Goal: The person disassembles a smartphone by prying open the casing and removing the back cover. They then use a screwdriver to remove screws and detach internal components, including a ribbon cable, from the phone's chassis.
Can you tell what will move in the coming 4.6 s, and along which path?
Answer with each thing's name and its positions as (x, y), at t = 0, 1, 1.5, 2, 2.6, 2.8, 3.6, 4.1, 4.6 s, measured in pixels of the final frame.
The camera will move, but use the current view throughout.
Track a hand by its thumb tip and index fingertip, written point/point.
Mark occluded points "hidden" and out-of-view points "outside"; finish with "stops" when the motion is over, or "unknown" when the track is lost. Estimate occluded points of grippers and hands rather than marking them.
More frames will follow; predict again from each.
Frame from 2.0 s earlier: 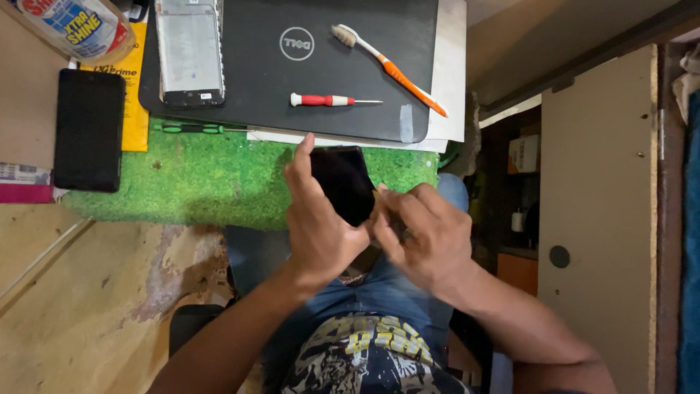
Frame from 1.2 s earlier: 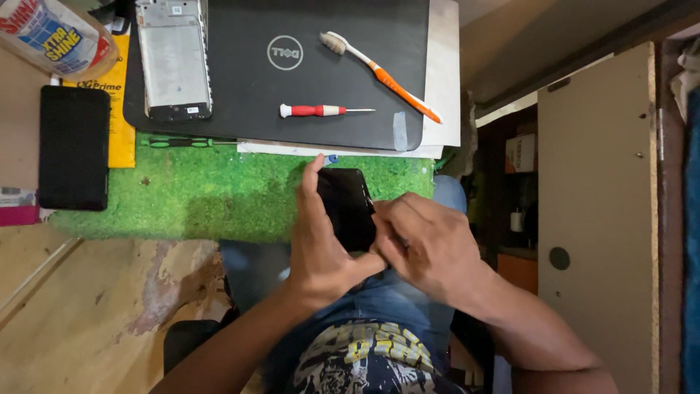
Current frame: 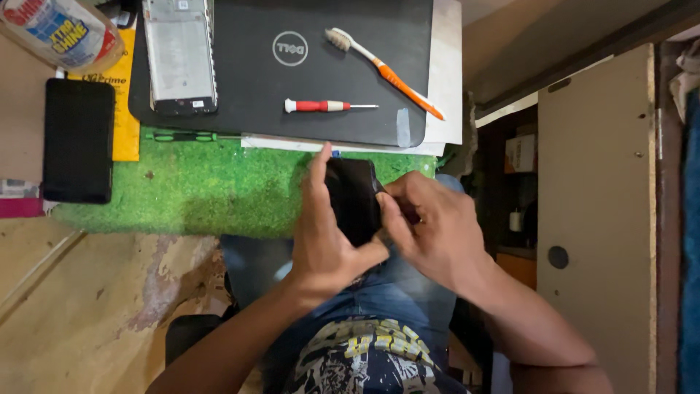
smartphone chassis with screen and orange internals: (354, 202) (282, 196) (274, 195) (272, 194) (293, 201) (307, 199) (330, 201) (339, 208) (323, 198)
black phone back cover: (358, 200) (295, 184) (286, 185) (281, 185) (302, 185) (317, 184) (346, 178) (342, 183) (366, 170)
flat metal pry tool with yellow, white and blue label: hidden (421, 231) hidden hidden (409, 174) (394, 188) (419, 193) (398, 205) (420, 195)
left hand: (386, 234)/(322, 146) (278, 186)/(252, 129) (270, 189)/(235, 140) (288, 193)/(227, 145) (308, 203)/(246, 133) (332, 205)/(264, 134) (343, 213)/(297, 138) (359, 231)/(300, 139) (313, 204)/(326, 164)
right hand: (382, 201)/(393, 197) (393, 224)/(399, 220) (368, 232)/(378, 233) (363, 220)/(378, 226) (395, 177)/(401, 168) (367, 227)/(372, 176) (387, 227)/(372, 178) (369, 253)/(353, 198) (401, 229)/(366, 188)

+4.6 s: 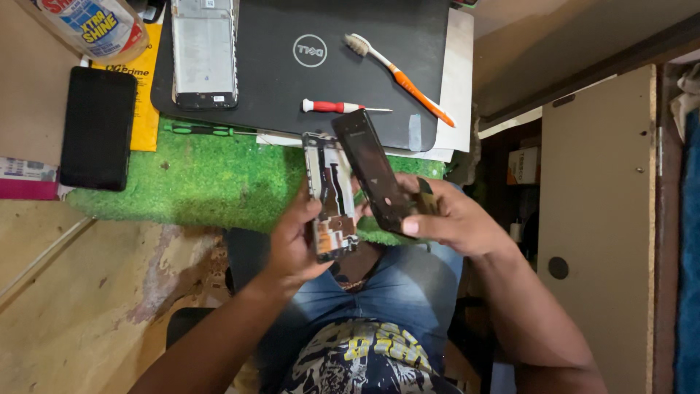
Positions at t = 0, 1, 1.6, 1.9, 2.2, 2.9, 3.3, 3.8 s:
smartphone chassis with screen and orange internals: (330, 197) (342, 194) (310, 178) (316, 181) (324, 194) (328, 218) (323, 214) (346, 205)
black phone back cover: (375, 172) (415, 134) (402, 135) (413, 119) (406, 85) (342, 42) (308, 63) (298, 72)
flat metal pry tool with yellow, white and blue label: (427, 199) (472, 169) (469, 180) (480, 168) (479, 124) (444, 14) (383, 24) (359, 82)
left hand: (321, 202)/(335, 164) (338, 191)/(360, 158) (308, 185)/(327, 141) (312, 186)/(333, 146) (302, 171)/(347, 158) (323, 219)/(342, 187) (330, 211)/(350, 180) (349, 201)/(365, 170)
right hand: (407, 231)/(373, 190) (434, 182)/(428, 168) (429, 196)/(418, 174) (437, 177)/(428, 152) (437, 135)/(428, 97) (408, 34)/(404, 24) (359, 46)/(362, 34) (366, 98)/(334, 56)

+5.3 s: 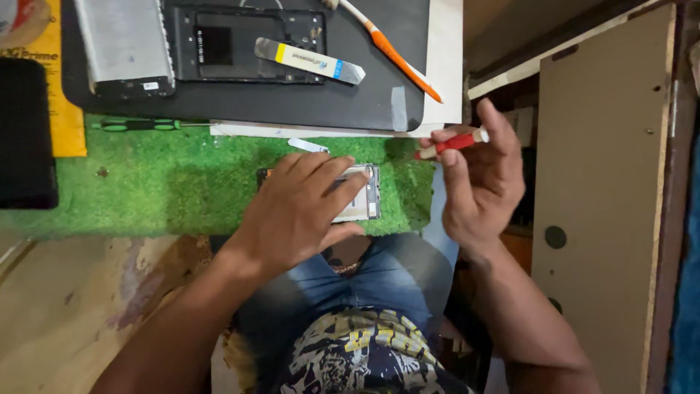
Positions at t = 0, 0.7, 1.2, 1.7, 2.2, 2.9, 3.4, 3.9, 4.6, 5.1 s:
red and white screwdriver: (448, 144) (427, 156) (419, 159) (418, 160) (416, 160) (392, 162) (388, 159) (390, 156) stops
left hand: (356, 233)/(364, 174) (362, 234)/(374, 192) (363, 236)/(376, 190) (363, 237)/(375, 191) (362, 236)/(377, 191) (348, 193)/(344, 155) (354, 190)/(348, 167) (357, 171)/(359, 148) (366, 174)/(359, 161) (369, 173)/(375, 146)
right hand: (447, 150)/(487, 109) (431, 165)/(453, 126) (425, 167)/(446, 128) (426, 166)/(443, 130) (424, 167)/(440, 131) (414, 165)/(396, 140) (396, 169)/(386, 133) (401, 161)/(390, 127) (403, 149)/(396, 119) (404, 163)/(396, 132)

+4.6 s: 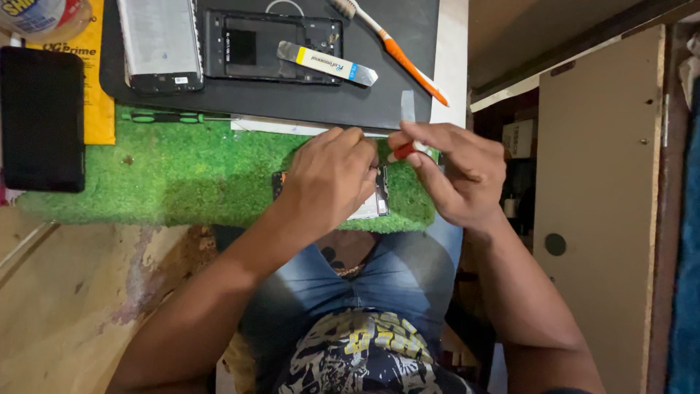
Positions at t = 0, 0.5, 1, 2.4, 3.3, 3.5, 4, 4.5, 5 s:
red and white screwdriver: (402, 152) (401, 156) (404, 149) (450, 138) (417, 160) (417, 160) (416, 162) (415, 162) (405, 177)
left hand: (373, 175)/(367, 162) (376, 175)/(382, 149) (375, 163)/(371, 164) (258, 66)/(254, 61) (367, 210)/(362, 176) (362, 202)/(360, 175) (357, 170)/(360, 166) (354, 162)/(358, 159) (351, 156)/(357, 158)
right hand: (410, 150)/(404, 121) (410, 163)/(404, 133) (412, 156)/(411, 128) (462, 134)/(478, 109) (416, 159)/(428, 128) (417, 160)/(429, 130) (414, 168)/(426, 135) (417, 162)/(429, 133) (402, 178)/(405, 154)

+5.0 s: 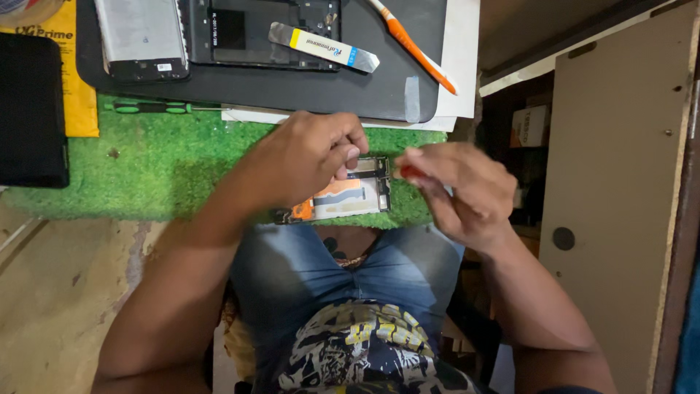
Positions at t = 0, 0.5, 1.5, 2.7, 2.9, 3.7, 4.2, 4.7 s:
red and white screwdriver: (408, 171) (407, 171) (404, 168) (396, 176) (401, 173) (443, 151) (441, 154) (424, 156)
left hand: (352, 146)/(358, 149) (344, 144)/(353, 149) (378, 184)/(377, 158) (381, 186)/(383, 165) (377, 188)/(381, 165) (372, 179)/(367, 169) (371, 172)/(369, 171) (373, 172)/(367, 168)
right hand: (405, 171)/(408, 146) (405, 166)/(405, 147) (416, 173)/(405, 150) (388, 179)/(401, 156) (408, 176)/(412, 158) (453, 151)/(465, 130) (448, 152)/(458, 130) (433, 154)/(439, 131)

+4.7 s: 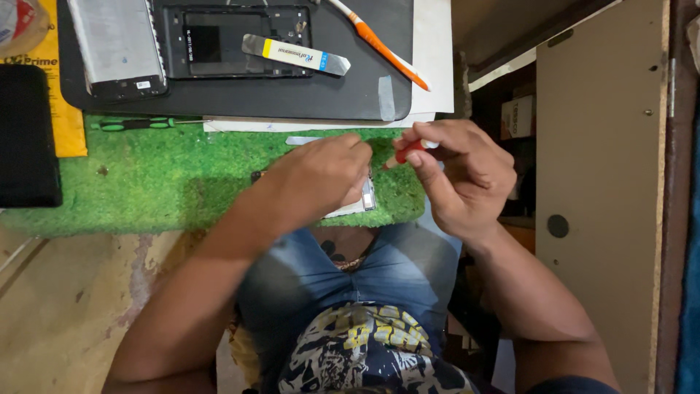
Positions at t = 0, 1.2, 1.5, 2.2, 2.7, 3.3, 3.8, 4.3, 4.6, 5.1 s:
red and white screwdriver: (406, 153) (418, 145) (419, 146) (399, 150) (412, 143) (422, 140) (401, 147) (407, 142) (415, 141) (413, 152)
left hand: (362, 173)/(355, 169) (361, 176)/(359, 176) (359, 176)/(355, 170) (355, 180)/(355, 168) (357, 175)/(352, 171) (359, 171)/(356, 169) (355, 175)/(348, 170) (354, 188)/(351, 169) (355, 194)/(354, 168) (354, 199)/(354, 167)
right hand: (415, 151)/(417, 128) (426, 144)/(437, 120) (429, 144)/(437, 120) (407, 148)/(412, 122) (423, 139)/(430, 113) (433, 135)/(445, 108) (411, 146)/(417, 120) (402, 146)/(422, 113) (409, 145)/(433, 114) (407, 159)/(426, 126)

